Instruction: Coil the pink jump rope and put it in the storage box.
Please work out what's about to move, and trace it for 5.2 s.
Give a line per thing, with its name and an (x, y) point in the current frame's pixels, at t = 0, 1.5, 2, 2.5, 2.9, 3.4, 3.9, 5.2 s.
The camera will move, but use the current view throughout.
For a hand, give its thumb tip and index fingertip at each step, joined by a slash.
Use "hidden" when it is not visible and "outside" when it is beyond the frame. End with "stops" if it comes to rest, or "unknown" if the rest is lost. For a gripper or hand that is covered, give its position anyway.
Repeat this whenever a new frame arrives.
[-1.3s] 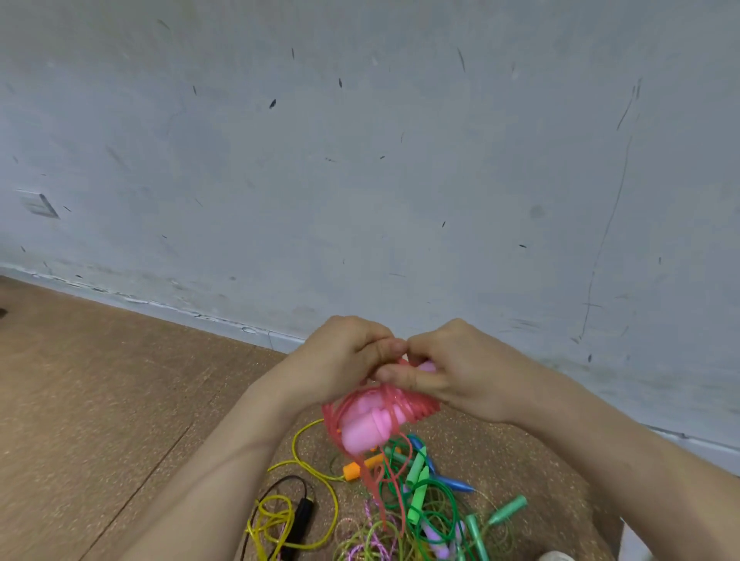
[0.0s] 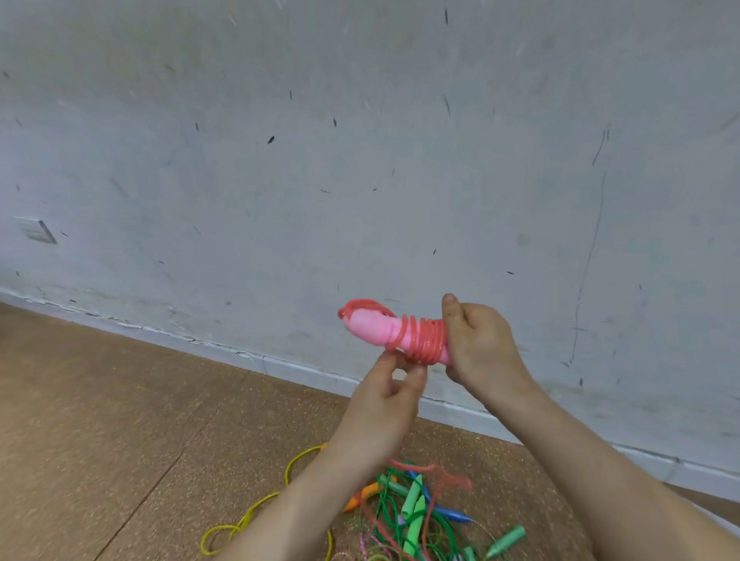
pink jump rope: (410, 335) (401, 410) (419, 362) (430, 390) (411, 419) (416, 378) (422, 366) (428, 411)
left hand: (421, 366)/(416, 376) (407, 360)/(409, 383) (440, 452)/(429, 442) (409, 397)/(405, 395) (408, 380)/(407, 378) (393, 387)/(419, 383) (399, 449)/(401, 432) (419, 363)/(441, 390)
right hand: (448, 289)/(460, 337) (403, 320)/(433, 355) (450, 301)/(468, 329) (433, 315)/(454, 341) (400, 332)/(440, 355) (422, 317)/(461, 335) (449, 310)/(471, 331) (418, 322)/(449, 346)

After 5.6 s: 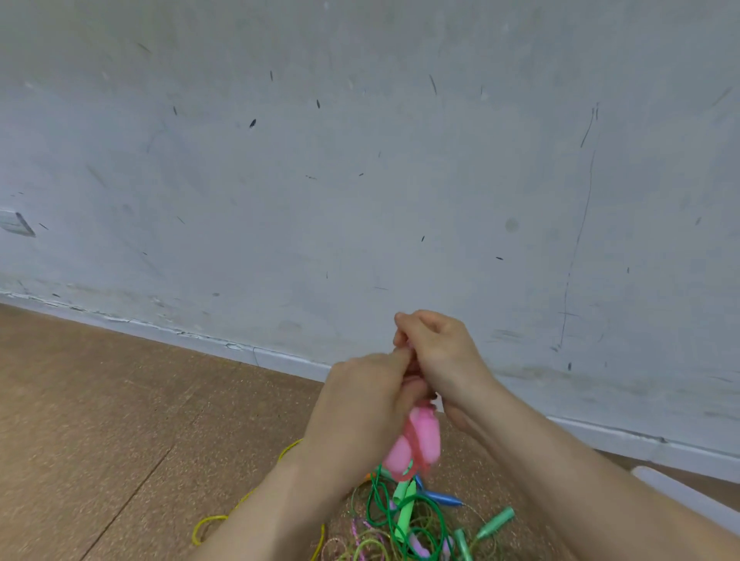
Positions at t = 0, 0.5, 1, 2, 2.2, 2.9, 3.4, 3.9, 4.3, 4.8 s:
pink jump rope: (416, 422) (420, 369) (411, 364) (433, 375) (418, 373) (427, 392) (423, 377) (418, 375) (427, 380) (423, 399)
left hand: (427, 382)/(422, 376) (407, 352)/(385, 365) (421, 351)/(386, 376) (441, 369)/(438, 391) (444, 383)/(388, 397) (456, 399)/(445, 404) (433, 396)/(422, 375) (405, 384)/(401, 373) (438, 370)/(442, 400) (441, 415)/(407, 405)
right hand: (395, 316)/(395, 344) (407, 274)/(396, 293) (410, 293)/(393, 300) (425, 271)/(398, 267) (406, 290)/(397, 320) (407, 279)/(398, 313) (415, 292)/(417, 326) (399, 285)/(404, 325) (412, 283)/(376, 295) (407, 305)/(412, 339)

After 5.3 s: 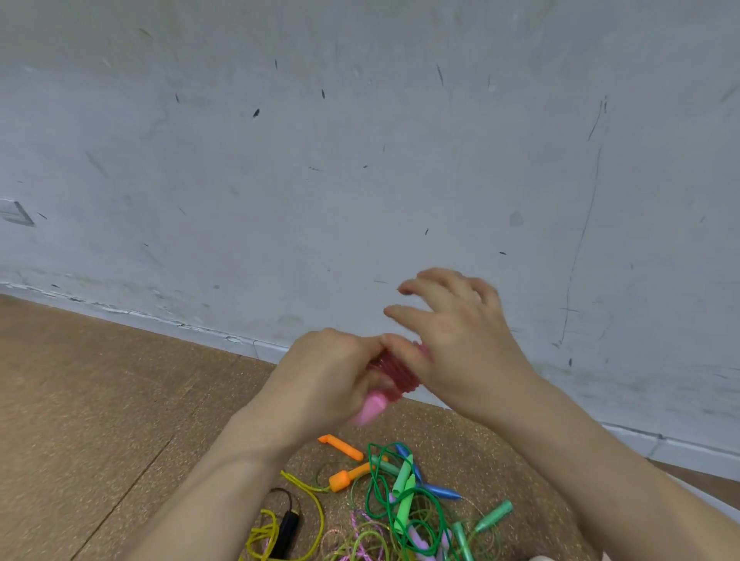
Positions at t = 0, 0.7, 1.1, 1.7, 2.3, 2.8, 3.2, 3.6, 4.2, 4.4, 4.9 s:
pink jump rope: (394, 374) (391, 376) (392, 367) (388, 381) (404, 387) (400, 400) (393, 371) (376, 364) (404, 373) (403, 371) (370, 391)
left hand: (393, 378)/(389, 362) (383, 371)/(375, 368) (373, 374)/(369, 389) (361, 371)/(365, 366) (374, 375)/(377, 368) (368, 385)/(378, 373) (349, 381)/(355, 363) (350, 385)/(344, 369) (353, 372)/(365, 353) (351, 356)/(354, 349) (354, 372)/(325, 391)
right hand: (385, 325)/(390, 327) (367, 396)/(398, 365) (372, 388)/(406, 349) (370, 393)/(397, 368) (385, 384)/(428, 387) (374, 390)/(414, 399) (370, 369)/(414, 373) (359, 388)/(403, 365) (385, 352)/(412, 377) (387, 344)/(397, 382) (348, 423)/(385, 374)

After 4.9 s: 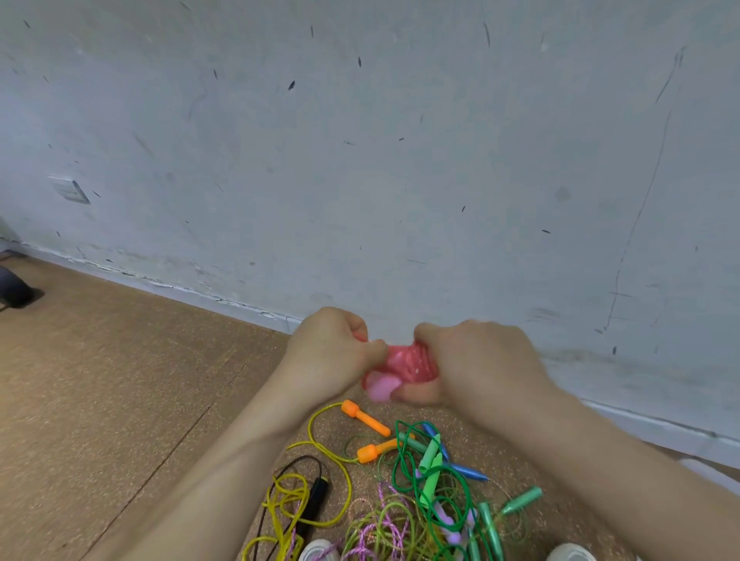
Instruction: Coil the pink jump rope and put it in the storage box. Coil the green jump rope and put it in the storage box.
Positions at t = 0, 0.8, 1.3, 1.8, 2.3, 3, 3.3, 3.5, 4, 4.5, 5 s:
pink jump rope: (404, 364) (397, 333) (448, 305) (605, 350) outside (722, 538) (674, 538) (684, 530) (703, 532) (705, 526) (705, 526)
left hand: (388, 346)/(359, 362) (377, 317)/(358, 305) (427, 299)/(433, 302) (666, 454)/(597, 373) outside (689, 543)/(687, 515) (679, 545)/(690, 519) (676, 538)/(687, 516) (703, 548)/(708, 527) (623, 487)/(640, 495) (445, 553)/(408, 495)
right hand: (381, 394)/(419, 349) (397, 361)/(405, 321) (424, 347)/(454, 304) (620, 329)/(600, 333) outside (736, 558)/outside (683, 554)/(673, 539) outside/(702, 546) outside/(731, 555) (677, 471)/(658, 452) (469, 550)/(468, 492)

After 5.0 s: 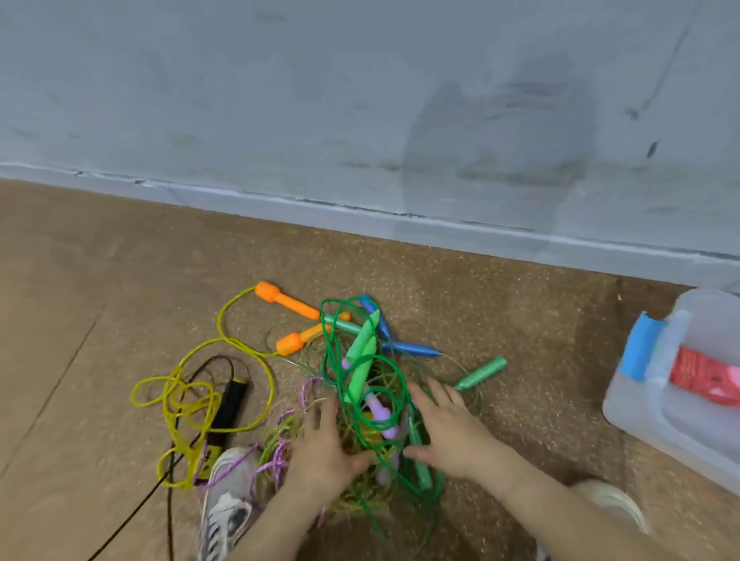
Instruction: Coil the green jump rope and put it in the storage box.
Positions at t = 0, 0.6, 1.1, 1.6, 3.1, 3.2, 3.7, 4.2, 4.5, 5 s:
green jump rope: (363, 364) (419, 298) (210, 133) outside outside outside (66, 219) outside outside outside
tangled bunch of purple and olive jump ropes: (358, 445) (387, 366) (328, 398) stops
left hand: (375, 453)/(333, 392) (424, 298)/(418, 297) unknown
right hand: (403, 446)/(409, 378) (442, 334)/(426, 318) (447, 93)/(441, 76) unknown

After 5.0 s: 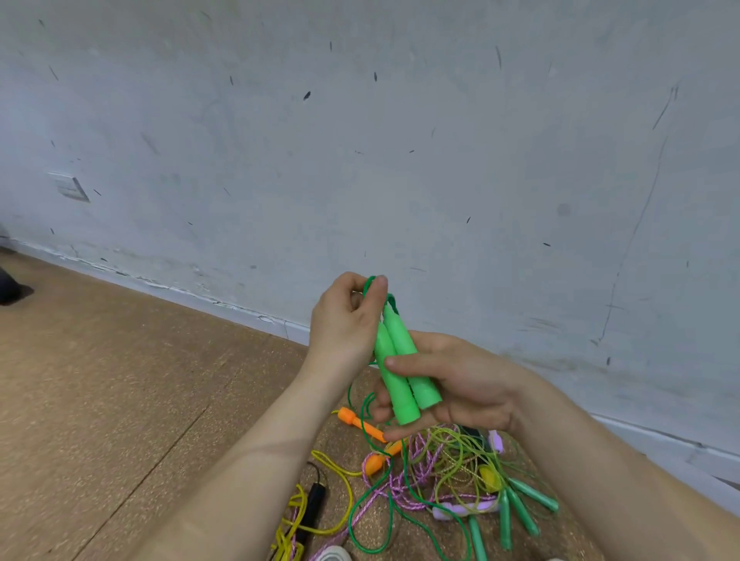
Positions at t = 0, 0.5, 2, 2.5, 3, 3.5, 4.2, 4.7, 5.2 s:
green jump rope: (401, 364) (425, 341) (417, 348) (415, 336) (450, 358) (450, 349) (449, 399) (434, 339) (474, 286)
left hand: (384, 276)/(376, 295) (375, 310)/(383, 320) (400, 339)/(430, 314) (389, 336)/(408, 344) (321, 298)/(333, 307) (453, 346)/(460, 332) (442, 356)/(442, 356) (426, 330)/(431, 333) (458, 338)/(451, 324)
right hand: (380, 368)/(368, 364) (432, 357)/(391, 365) (401, 352)/(403, 326) (418, 348)/(423, 330) (457, 382)/(451, 377) (448, 379)/(449, 374) (447, 417)/(477, 421) (429, 364)/(439, 371) (462, 286)/(483, 278)

